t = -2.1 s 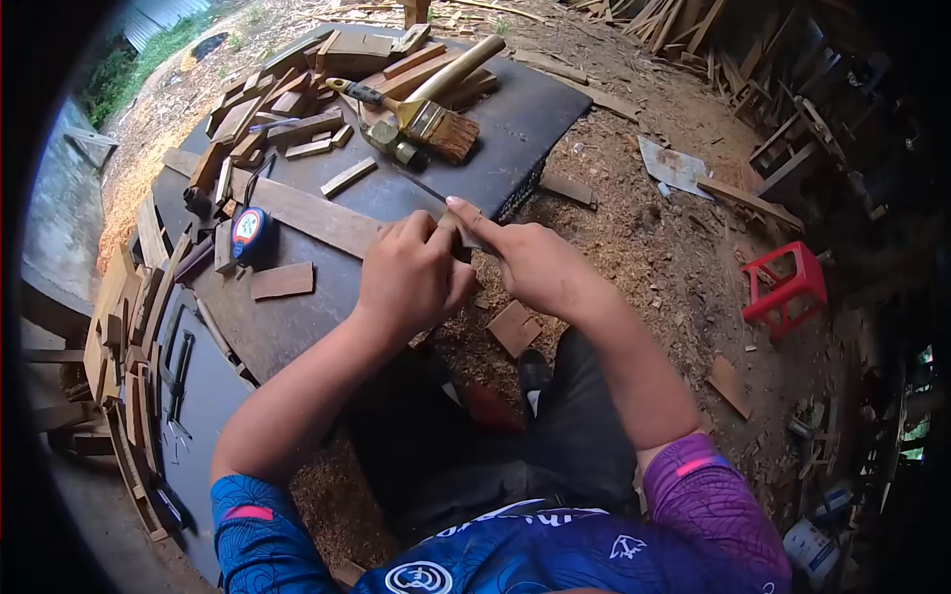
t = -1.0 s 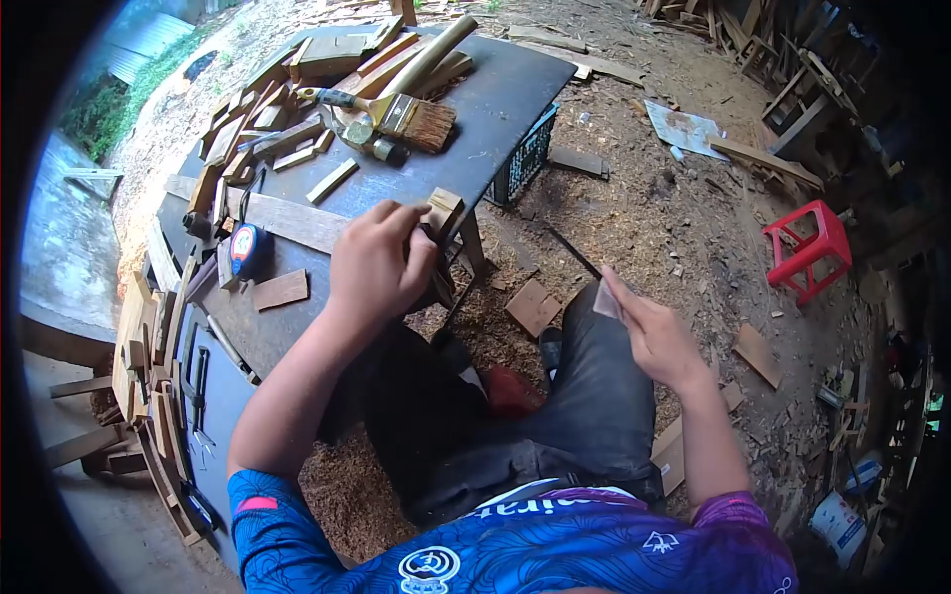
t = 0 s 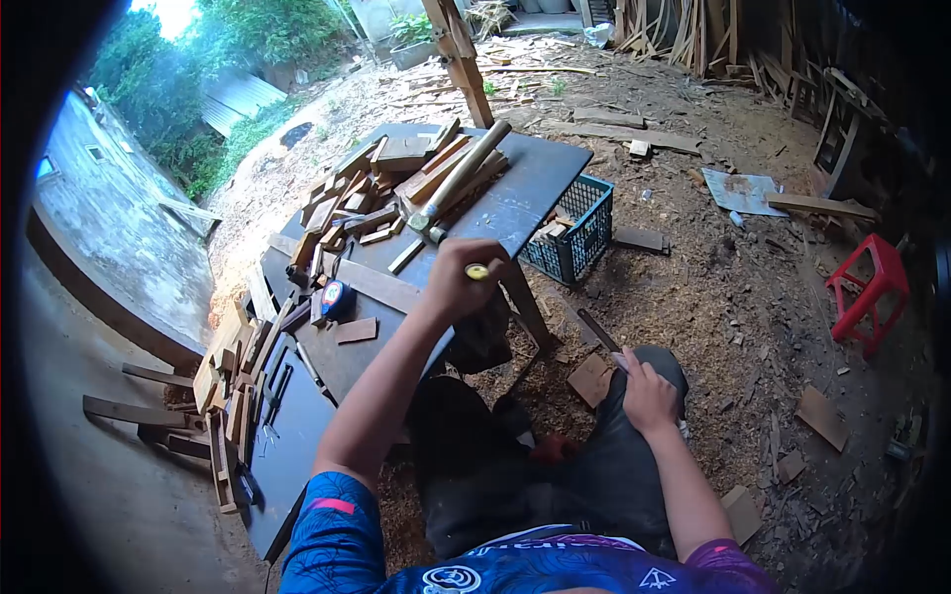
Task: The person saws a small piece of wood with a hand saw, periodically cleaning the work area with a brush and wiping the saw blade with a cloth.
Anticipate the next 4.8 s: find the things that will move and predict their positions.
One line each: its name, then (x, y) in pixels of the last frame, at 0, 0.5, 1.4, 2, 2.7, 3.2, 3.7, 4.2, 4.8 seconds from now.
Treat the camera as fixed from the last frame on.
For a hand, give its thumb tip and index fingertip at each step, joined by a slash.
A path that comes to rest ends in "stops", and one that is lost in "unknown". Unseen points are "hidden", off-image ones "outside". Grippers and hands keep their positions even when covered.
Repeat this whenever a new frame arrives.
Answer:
small hand saw with cloth-wrapped handle: (617, 352) (628, 358) (629, 360) (619, 359) (612, 395) (725, 290) (617, 312) (614, 311) (605, 309)
paintbrush with yellow and black handle: (478, 272) (511, 301) (510, 210) (349, 270) (346, 285) (353, 325) stops
pale short wood stick: (406, 255) (406, 255) (406, 255) (389, 209) (423, 230) (670, 257) hidden hidden hidden
small light wood offcut: (376, 236) (376, 236) (376, 236) (376, 236) (376, 236) (376, 236) (376, 236) (376, 236) (396, 228)
left hand: (498, 264)/(500, 266) (529, 294)/(542, 283) (535, 222)/(536, 212) (399, 236)/(389, 213) (413, 251)/(405, 245) (513, 369)/(503, 322) (366, 259)/(358, 247) (393, 237)/(386, 224) (408, 237)/(395, 214)
right hand: (630, 377)/(626, 348) (639, 381)/(635, 351) (638, 382)/(634, 350) (630, 381)/(628, 349) (588, 386)/(597, 367) (683, 265)/(679, 266) (602, 302)/(599, 311) (595, 316)/(592, 321) (589, 316)/(588, 319)

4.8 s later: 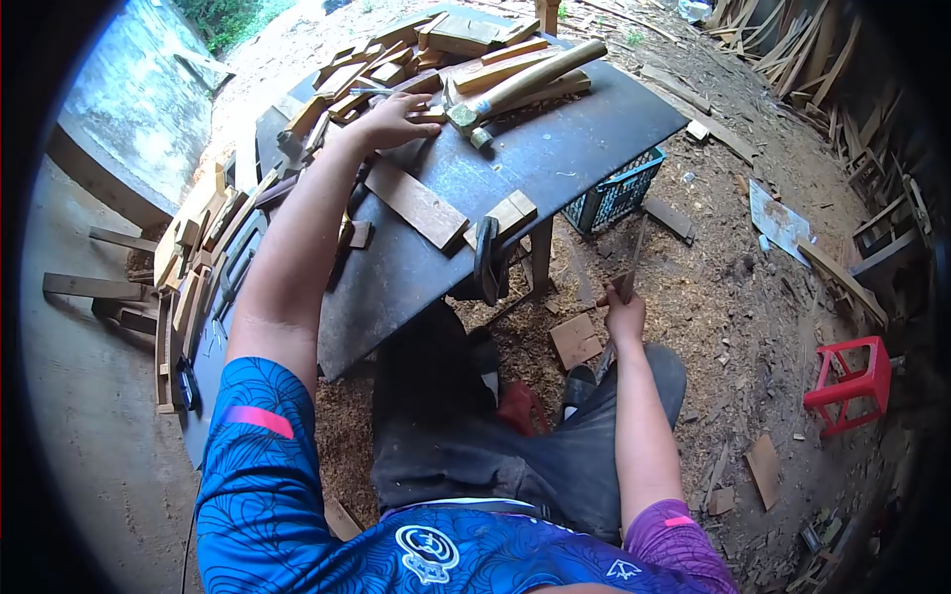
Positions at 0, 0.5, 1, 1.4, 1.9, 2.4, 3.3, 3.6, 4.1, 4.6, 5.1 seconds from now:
small hand saw with cloth-wrapped handle: (627, 285) (626, 284) (696, 303) (696, 307) (667, 293) (652, 285) (654, 293) (652, 293) (652, 292) (649, 294) (657, 290)
paintbrush with yellow and black handle: (346, 227) (346, 227) (346, 227) (346, 227) (346, 227) (346, 227) (329, 234) (323, 242) stops
small light wood offcut: (428, 116) (424, 109) (616, 340) hidden hidden hidden hidden hidden hidden hidden hidden
flat reddish-brown wood piece: (360, 235) (360, 235) (360, 235) (360, 235) (360, 235) (360, 235) (360, 248) (275, 196) (355, 232) (464, 282) (573, 334)
long thin wood strip: hidden hidden hidden hidden hidden hidden hidden hidden (314, 117) (287, 113) (617, 362)
left hand: (439, 130)/(431, 100) (438, 121)/(430, 108) (616, 338)/(621, 342) (579, 159)/(588, 174) (557, 352)/(563, 342) (378, 277)/(374, 255) (364, 256)/(359, 231) (295, 191)/(278, 179) (315, 131)/(296, 130) (310, 129)/(308, 134) (578, 367)/(580, 353)
right hand: (608, 286)/(605, 288) (610, 283)/(605, 286) (688, 286)/(674, 277) (686, 294)/(672, 287) (656, 283)/(640, 283) (632, 281)/(621, 285) (640, 287)/(630, 289) (636, 287)/(626, 289) (635, 288)/(626, 291) (635, 289)/(625, 293) (642, 282)/(630, 282)

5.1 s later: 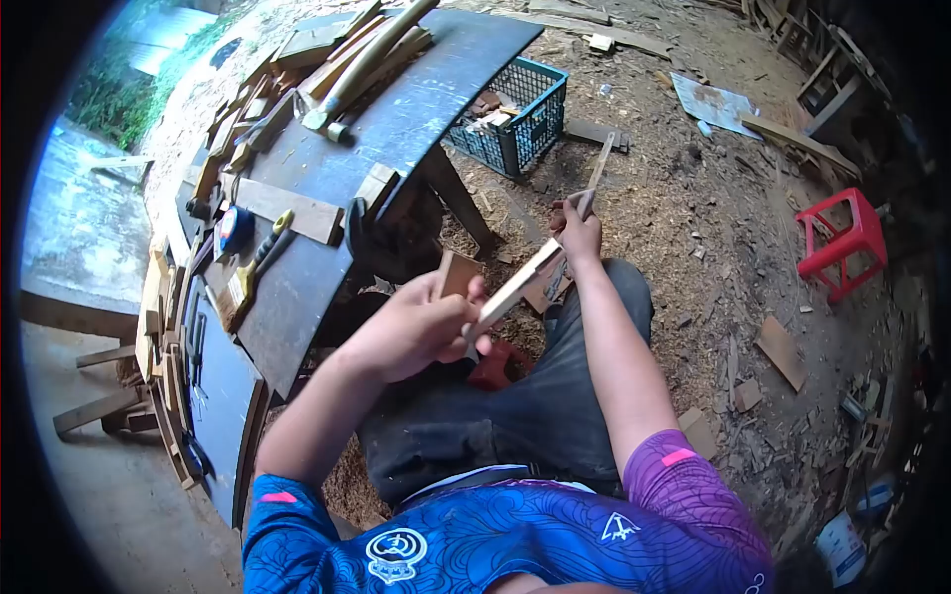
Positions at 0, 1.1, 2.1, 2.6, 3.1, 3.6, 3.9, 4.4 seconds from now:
small hand saw with cloth-wrapped handle: (584, 203) (612, 206) (539, 204) (416, 210) (409, 196) (416, 199) (391, 187) (412, 198)
flat reddish-brown wood piece: (456, 276) (532, 129) hidden hidden hidden hidden hidden hidden
left hand: (473, 308)/(474, 293) (503, 117)/(504, 141) (320, 204)/(320, 197) (372, 218)/(358, 182) stops
right hand: (564, 201)/(553, 205) (597, 200)/(584, 206) (539, 218)/(531, 201) (453, 238)/(416, 192) (442, 222)/(411, 181) (451, 225)/(401, 168) (445, 222)/(386, 172) (451, 231)/(398, 177)

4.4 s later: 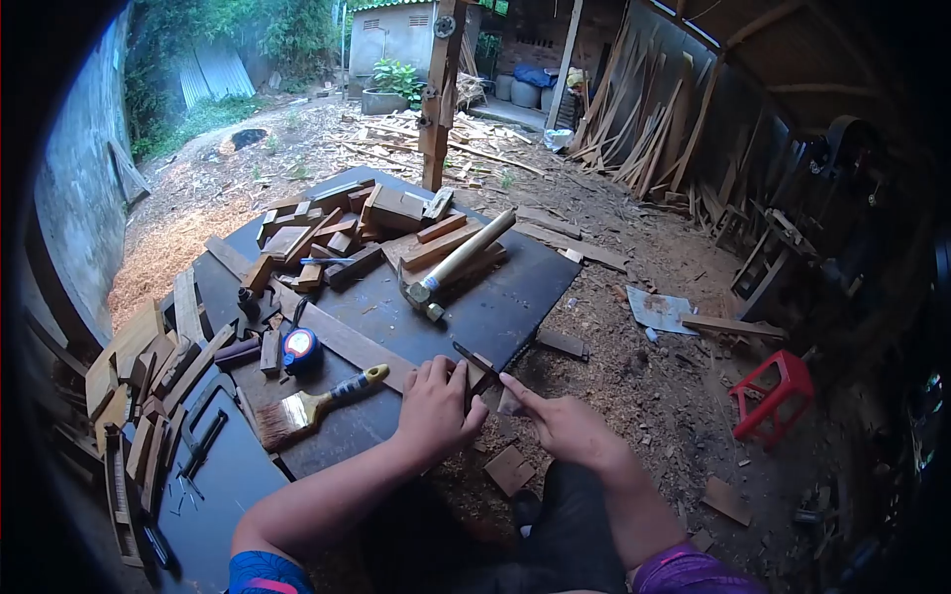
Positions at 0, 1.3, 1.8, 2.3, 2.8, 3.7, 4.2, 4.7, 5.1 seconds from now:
small hand saw with cloth-wrapped handle: (507, 388) (502, 385) (501, 386) (479, 371) (476, 365) (475, 368) (493, 382) stops
right hand: (532, 416)/(501, 370) (527, 414)/(499, 368) (525, 413)/(496, 369) (520, 405)/(487, 361) (514, 399)/(480, 354) (510, 401)/(480, 356) (519, 410)/(494, 367) stops

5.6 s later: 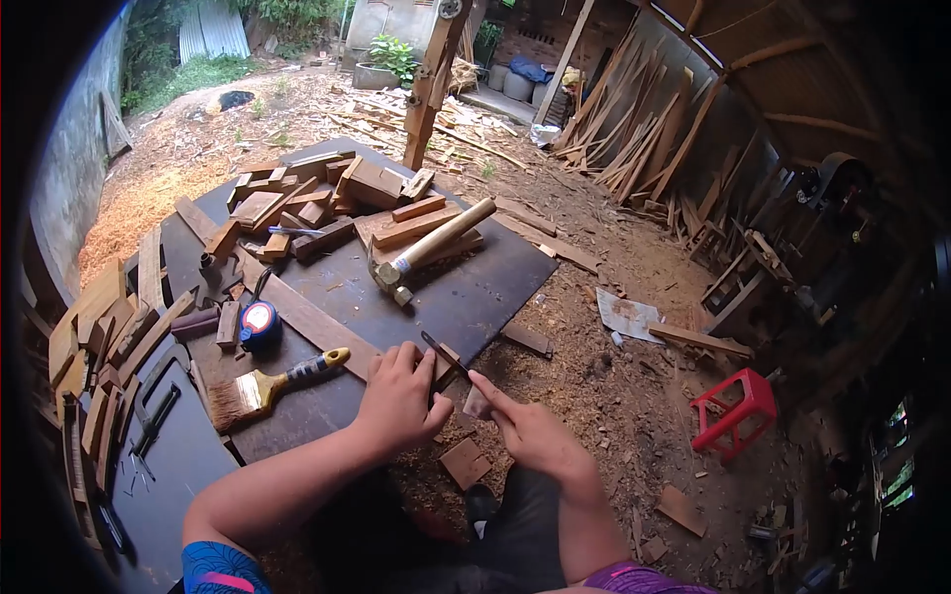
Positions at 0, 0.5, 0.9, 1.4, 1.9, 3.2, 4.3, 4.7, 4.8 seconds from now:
small hand saw with cloth-wrapped handle: (475, 386) (478, 392) (475, 391) (460, 375) (457, 372) (478, 388) (441, 355) (454, 368) (450, 363)
right hand: (489, 410)/(468, 367) (493, 417)/(475, 372) (489, 416)/(472, 368) (479, 403)/(459, 354) (477, 400)/(459, 352) (493, 413)/(474, 366) (465, 389)/(447, 340) (478, 400)/(459, 351) (474, 401)/(456, 350)

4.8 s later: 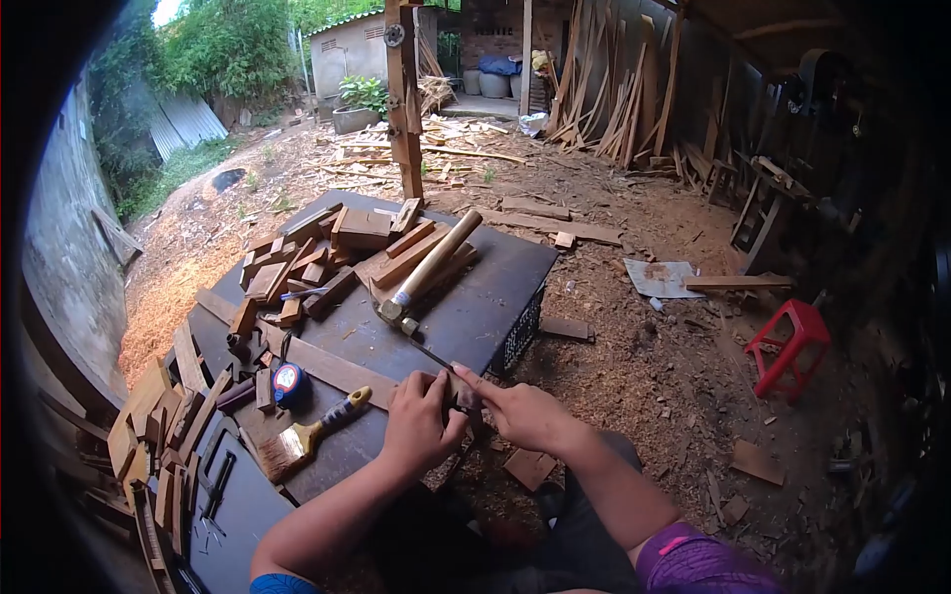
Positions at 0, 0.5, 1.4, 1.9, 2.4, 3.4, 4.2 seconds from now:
small hand saw with cloth-wrapped handle: (461, 379) (468, 386) (481, 392) (481, 393) (489, 399) (478, 388) (491, 393)
right hand: (493, 409)/(463, 365) (498, 414)/(471, 371) (508, 417)/(481, 377) (508, 418)/(478, 377) (512, 420)/(483, 380) (505, 407)/(475, 371) (514, 414)/(484, 376)

